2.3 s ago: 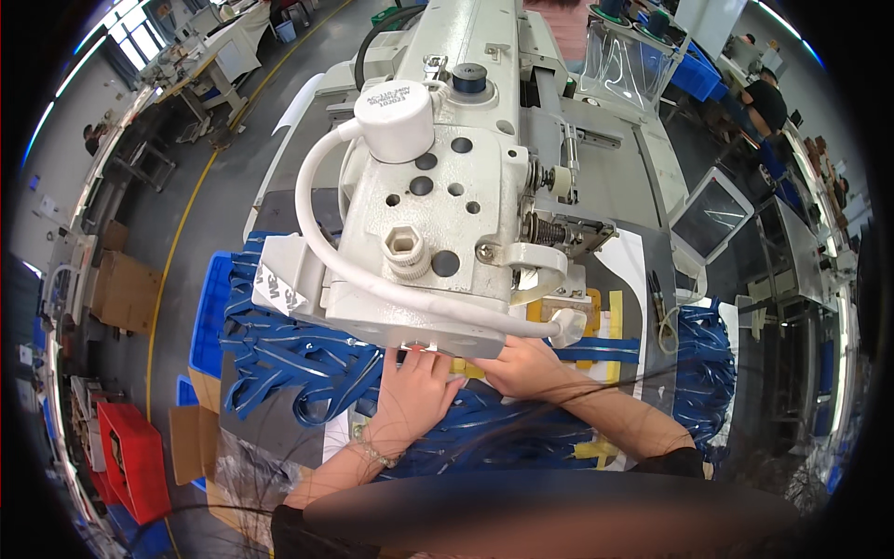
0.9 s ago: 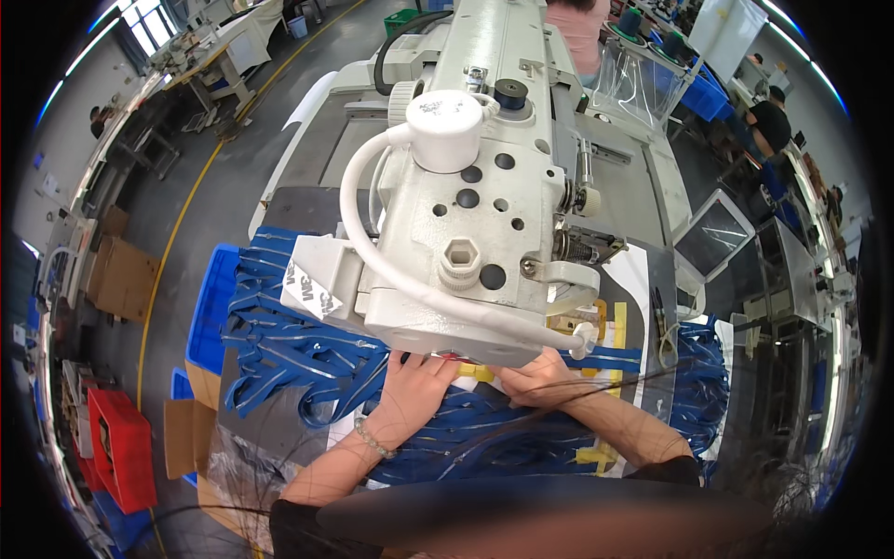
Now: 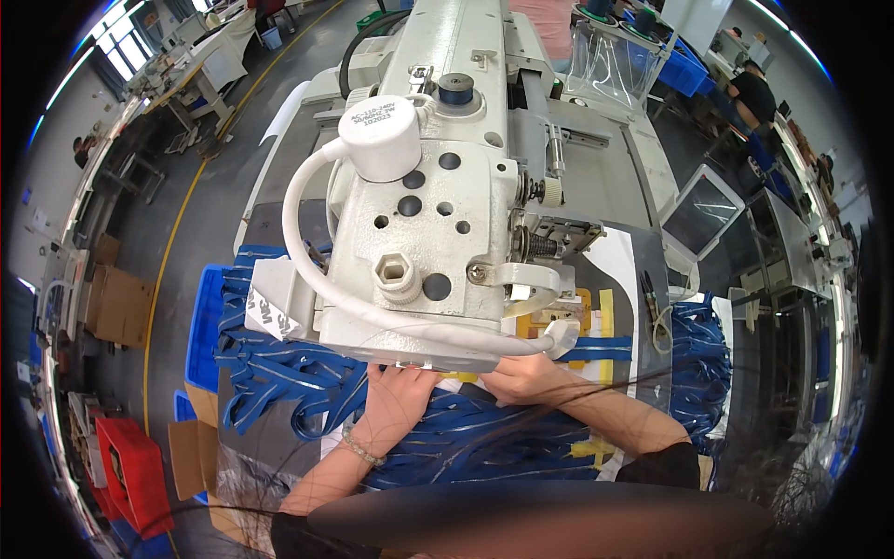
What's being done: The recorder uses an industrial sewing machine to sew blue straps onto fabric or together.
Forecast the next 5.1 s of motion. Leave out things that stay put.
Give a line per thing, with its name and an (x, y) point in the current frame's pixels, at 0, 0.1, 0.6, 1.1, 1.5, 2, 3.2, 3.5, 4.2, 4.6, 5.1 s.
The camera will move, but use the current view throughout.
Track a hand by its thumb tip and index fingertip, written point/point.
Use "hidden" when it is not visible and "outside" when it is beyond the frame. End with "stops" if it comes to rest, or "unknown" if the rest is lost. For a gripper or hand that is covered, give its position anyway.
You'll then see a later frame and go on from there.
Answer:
blue zipper strap: (556, 351) (555, 351) (570, 329) (557, 319) (556, 321) (542, 347) (538, 345) (532, 344) (512, 420) (468, 428) (336, 402)
left hand: (436, 379)/(437, 358) (435, 374)/(434, 364) (421, 361)/(411, 336) (408, 350)/(409, 320) (398, 360)/(398, 324) (390, 407)/(392, 368) (401, 363)/(395, 340) (411, 366)/(414, 344) (444, 407)/(463, 383) (443, 443)/(428, 437) (257, 321)/(281, 312)
right hand: (487, 373)/(476, 365) (485, 372)/(475, 364) (480, 358)/(474, 349) (491, 349)/(484, 343) (488, 348)/(485, 346) (481, 382)/(473, 369) (513, 364)/(519, 344) (502, 361)/(514, 354) (504, 506)/(519, 489) (493, 526)/(473, 509) (506, 423)/(492, 404)

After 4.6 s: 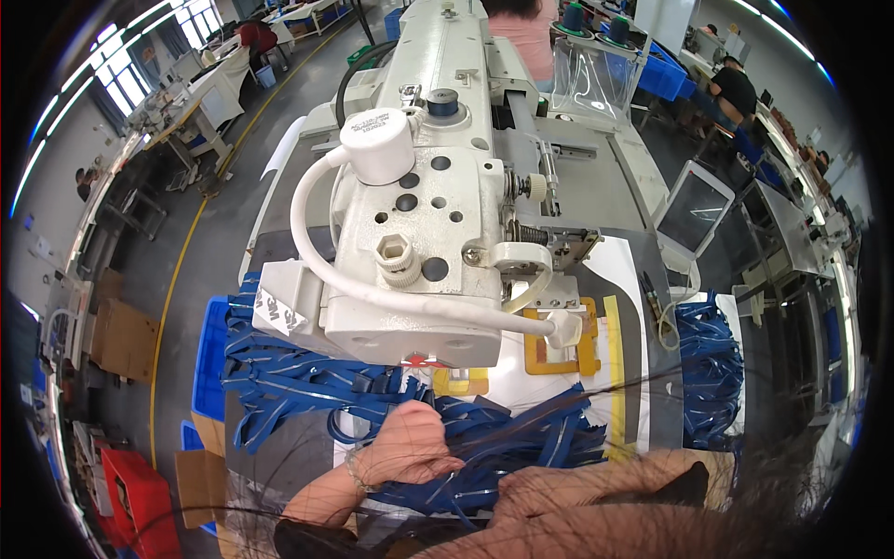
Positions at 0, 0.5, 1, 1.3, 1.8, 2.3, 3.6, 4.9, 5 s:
blue zipper strap: (482, 447) (347, 426) (292, 384) stops
left hand: (457, 458)/(441, 453) (266, 343)/(290, 334) (221, 355)/(200, 347) (208, 365)/(176, 371) (173, 443)/(153, 448) (313, 512)/(315, 509) (295, 479)/(294, 482) (342, 454)/(342, 446) (335, 451)/(337, 447)
right hand: (514, 539)/(492, 524) (520, 433)/(505, 414) (517, 394)/(509, 388) (524, 393)/(517, 388) (565, 444)/(553, 434) (649, 366)/(645, 357) (663, 363)/(661, 355) (645, 421)/(646, 411) (644, 423)/(645, 412)

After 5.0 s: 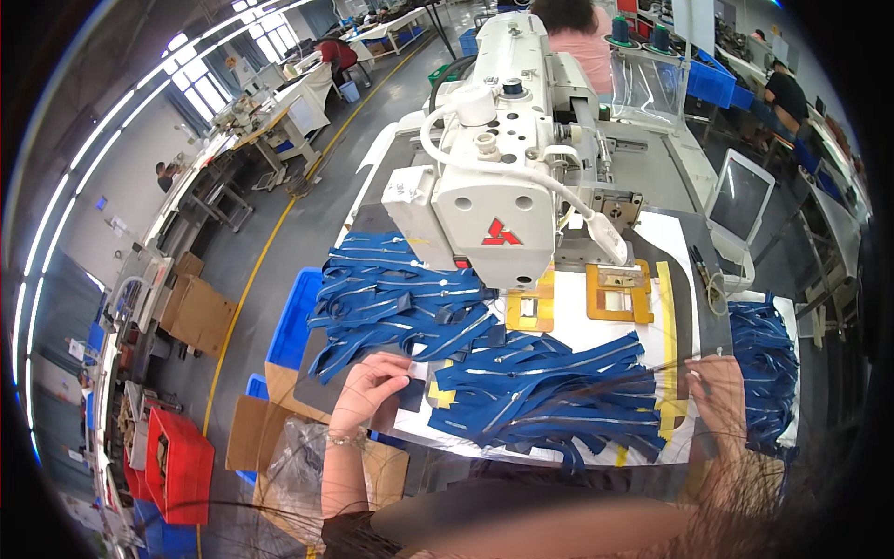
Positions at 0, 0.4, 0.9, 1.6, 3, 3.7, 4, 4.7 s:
small dark fabric tab: (402, 382) (528, 443) (559, 446) (609, 431) (656, 460) (611, 438) (588, 372) (562, 316)
left hand: (407, 382)/(409, 378) (484, 425)/(485, 415) (532, 462)/(557, 462) (607, 445)/(603, 435) (650, 462)/(647, 461) (613, 435)/(602, 428) (591, 358)/(583, 350) (561, 318)/(558, 321)
right hand: (695, 379)/(696, 365) (571, 448)/(567, 432) (560, 438)/(563, 441) (610, 433)/(612, 429) (656, 470)/(657, 466) (618, 452)/(621, 440) (596, 393)/(600, 382) (567, 320)/(573, 323)

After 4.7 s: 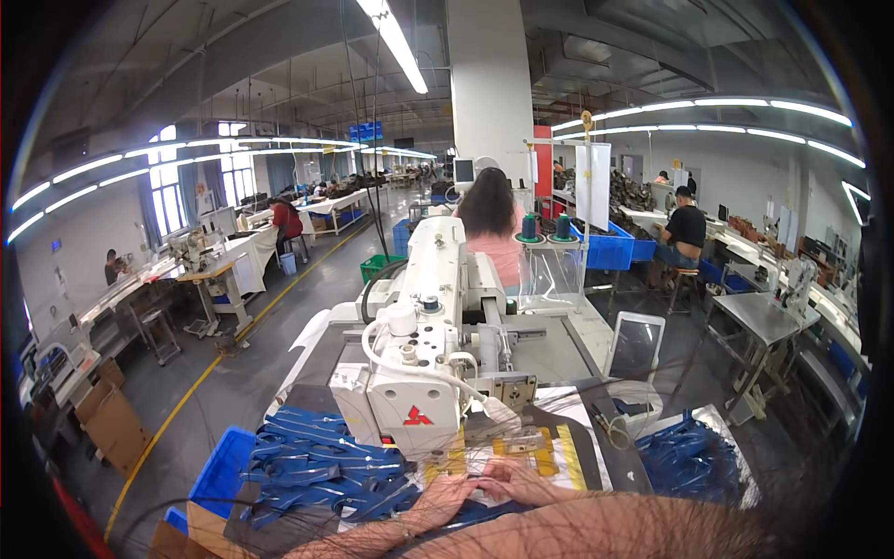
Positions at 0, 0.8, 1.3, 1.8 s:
right hand: (480, 484)/(486, 486) (482, 494)/(486, 497) (481, 499)/(489, 503) (483, 508)/(483, 503)

